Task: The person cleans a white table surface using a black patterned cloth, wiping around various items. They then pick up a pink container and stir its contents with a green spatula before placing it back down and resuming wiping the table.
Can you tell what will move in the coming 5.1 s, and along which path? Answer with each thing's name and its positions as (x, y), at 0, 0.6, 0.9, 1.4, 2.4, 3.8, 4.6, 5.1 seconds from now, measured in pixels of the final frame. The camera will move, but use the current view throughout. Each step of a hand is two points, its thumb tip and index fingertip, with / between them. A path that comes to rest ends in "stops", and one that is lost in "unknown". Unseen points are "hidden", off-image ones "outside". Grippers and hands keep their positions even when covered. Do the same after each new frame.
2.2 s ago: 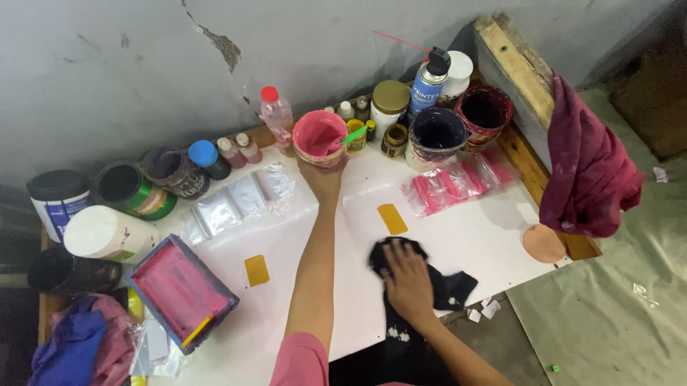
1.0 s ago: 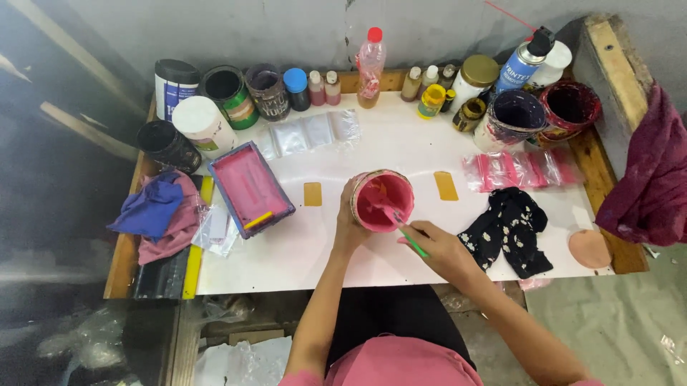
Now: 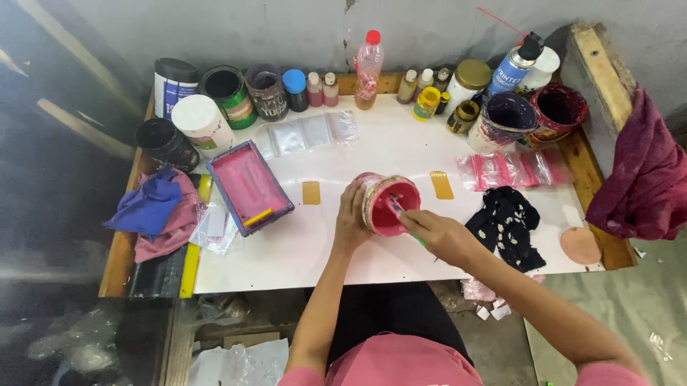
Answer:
green-handled spatula: (406, 218) (396, 217) (405, 214) (412, 212) (419, 197) (393, 231) (403, 228) (411, 223)
left hand: (390, 218)/(367, 186) (390, 210)/(362, 185) (388, 214)/(364, 189) (385, 214)/(359, 189) (410, 241)/(383, 187) (396, 240)/(363, 186) (399, 233)/(367, 189) (398, 223)/(372, 190)
right hand: (413, 229)/(405, 219) (395, 223)/(394, 214) (404, 216)/(400, 211) (417, 209)/(413, 207) (418, 189)/(420, 190) (393, 239)/(385, 236) (404, 239)/(399, 235) (414, 233)/(408, 231)

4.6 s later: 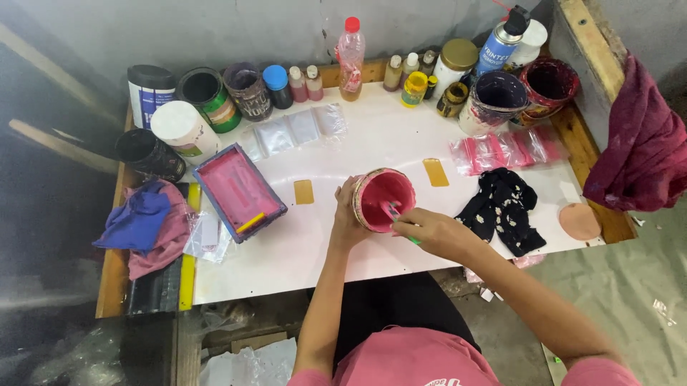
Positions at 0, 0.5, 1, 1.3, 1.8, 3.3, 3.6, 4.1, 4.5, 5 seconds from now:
pink paint container: (383, 200) (386, 202) (387, 202) (380, 186) (385, 202) (374, 200) (373, 203) (386, 195) (392, 194) (387, 191)
green-handled spatula: (399, 221) (407, 215) (423, 211) (400, 223) (420, 215) (398, 238) (404, 228) (428, 203) (440, 187) (438, 202)
left hand: (395, 226)/(359, 183) (394, 215)/(364, 184) (385, 208)/(370, 188) (384, 206)/(365, 174) (387, 212)/(363, 184) (386, 221)/(350, 193) (384, 218)/(354, 188) (397, 221)/(372, 173) (394, 219)/(381, 170) (396, 210)/(379, 172)
right hand: (401, 231)/(395, 228) (410, 225)/(404, 224) (423, 218)/(417, 214) (402, 235)/(397, 231) (424, 223)/(414, 218) (395, 240)/(390, 236) (410, 237)/(401, 233) (431, 209)/(420, 205) (442, 192)/(435, 189) (444, 203)/(441, 201)

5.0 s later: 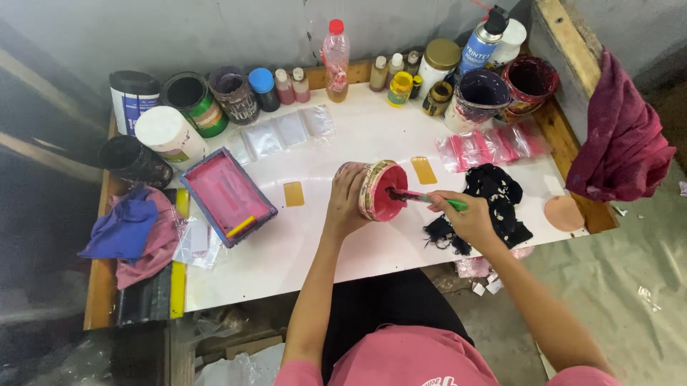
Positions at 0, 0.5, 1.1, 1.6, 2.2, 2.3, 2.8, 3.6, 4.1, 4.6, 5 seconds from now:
pink paint container: (376, 190) (370, 192) (362, 200) (370, 197) (369, 195) (369, 197) (363, 195) (378, 198) (377, 199) (385, 202) (394, 203)
green-handled spatula: (426, 198) (408, 216) (401, 207) (418, 199) (425, 196) (426, 193) (415, 214) (382, 209) (377, 221) (406, 221) (414, 204)
left hand: (386, 209)/(368, 171) (375, 201)/(358, 179) (379, 224)/(349, 180) (379, 223)/(358, 177) (378, 218)/(359, 173) (378, 219)/(358, 174) (375, 209)/(351, 179) (391, 211)/(352, 185) (391, 218)/(354, 185) (397, 230)/(367, 179) (403, 231)/(382, 179)
right hand: (432, 199)/(429, 198) (414, 215)/(411, 211) (405, 215)/(396, 209) (421, 203)/(417, 198) (430, 200)/(424, 198) (431, 194)/(425, 192) (425, 211)/(420, 209) (374, 207)/(374, 203) (374, 225)/(373, 221) (410, 228)/(403, 225) (419, 218)/(412, 215)

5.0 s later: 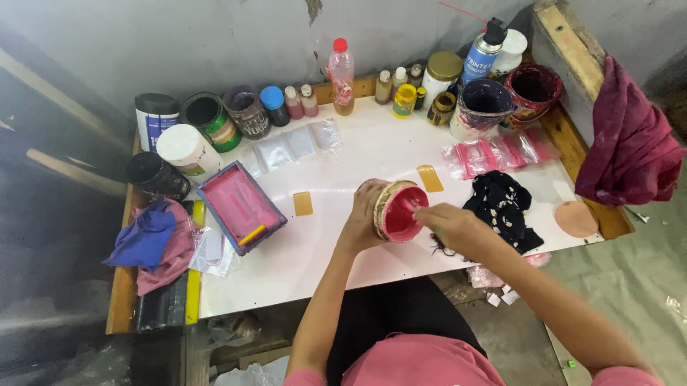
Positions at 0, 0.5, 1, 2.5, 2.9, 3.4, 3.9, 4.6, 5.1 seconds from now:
pink paint container: (398, 210) (392, 208) (378, 200) (382, 206) (391, 210) (392, 209) (400, 211) (413, 215) (395, 201)
green-handled spatula: (419, 211) (423, 218) (412, 213) (411, 220) (401, 235) (409, 237) (420, 233) (428, 222) (424, 215)
left hand: (408, 238)/(386, 187) (402, 227)/(379, 185) (397, 218)/(361, 188) (396, 232)/(364, 190) (403, 236)/(368, 191) (397, 239)/(374, 180) (400, 243)/(389, 183) (404, 243)/(412, 188) (409, 221)/(384, 178)
right hand: (423, 224)/(417, 222) (432, 215)/(429, 212) (438, 215)/(431, 213) (421, 222)/(417, 223) (401, 240)/(393, 238) (414, 246)/(405, 245) (429, 243)/(412, 241) (435, 229)/(430, 230) (435, 210)/(431, 207)

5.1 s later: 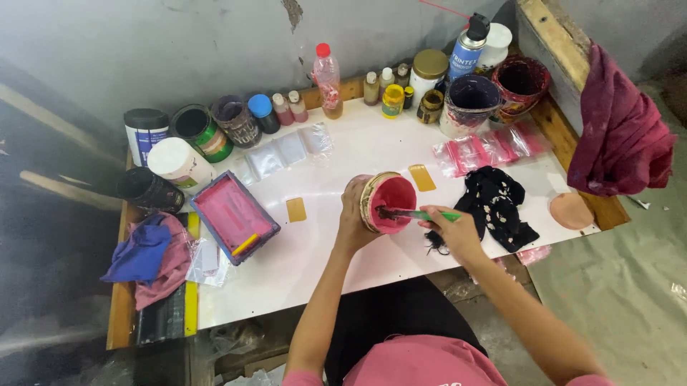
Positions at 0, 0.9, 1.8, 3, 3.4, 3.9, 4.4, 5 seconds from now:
pink paint container: (385, 203) (362, 193) (357, 196) (391, 214) (401, 229) (386, 231) (404, 241) (392, 243)
green-handled spatula: (416, 214) (404, 204) (394, 192) (425, 195) (408, 193) (403, 212) (396, 211) (391, 216)
left hand: (402, 222)/(373, 181) (384, 209)/(336, 181) (385, 212)/(334, 181) (400, 242)/(372, 195) (407, 265)/(385, 199) (394, 269)/(380, 210) (404, 282)/(392, 212) (390, 283)/(384, 214)
right hand: (427, 210)/(424, 207) (435, 209)/(427, 206) (425, 203)/(418, 199) (424, 186)/(425, 188) (404, 187)/(401, 187) (396, 220)/(395, 221) (391, 218)/(386, 219) (387, 224)/(382, 229)

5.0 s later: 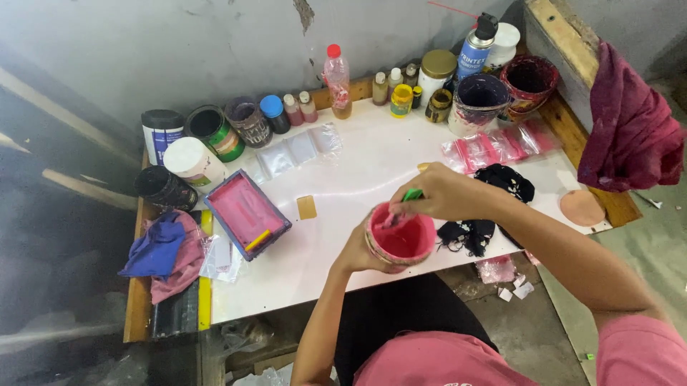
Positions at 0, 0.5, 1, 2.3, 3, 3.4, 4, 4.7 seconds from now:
pink paint container: (400, 235) (393, 218) (380, 206) (367, 205) (365, 203) (357, 194) (361, 196) (368, 196)
green-handled spatula: (400, 207) (407, 195) (416, 186) (396, 208) (397, 217) (399, 205) (403, 192) (400, 201)
left hand: (399, 274)/(393, 207) (396, 250)/(381, 190) (393, 224)/(363, 186) (388, 221)/(346, 193) (383, 207)/(343, 196) (384, 200)/(330, 185) (393, 206)/(337, 185) (396, 208)/(346, 183)
right hand: (397, 215)/(391, 220) (405, 199)/(397, 197) (417, 189)/(411, 184) (398, 213)/(390, 210) (405, 210)/(401, 208) (422, 204)/(416, 201) (430, 197)/(423, 195) (419, 210)/(413, 208)

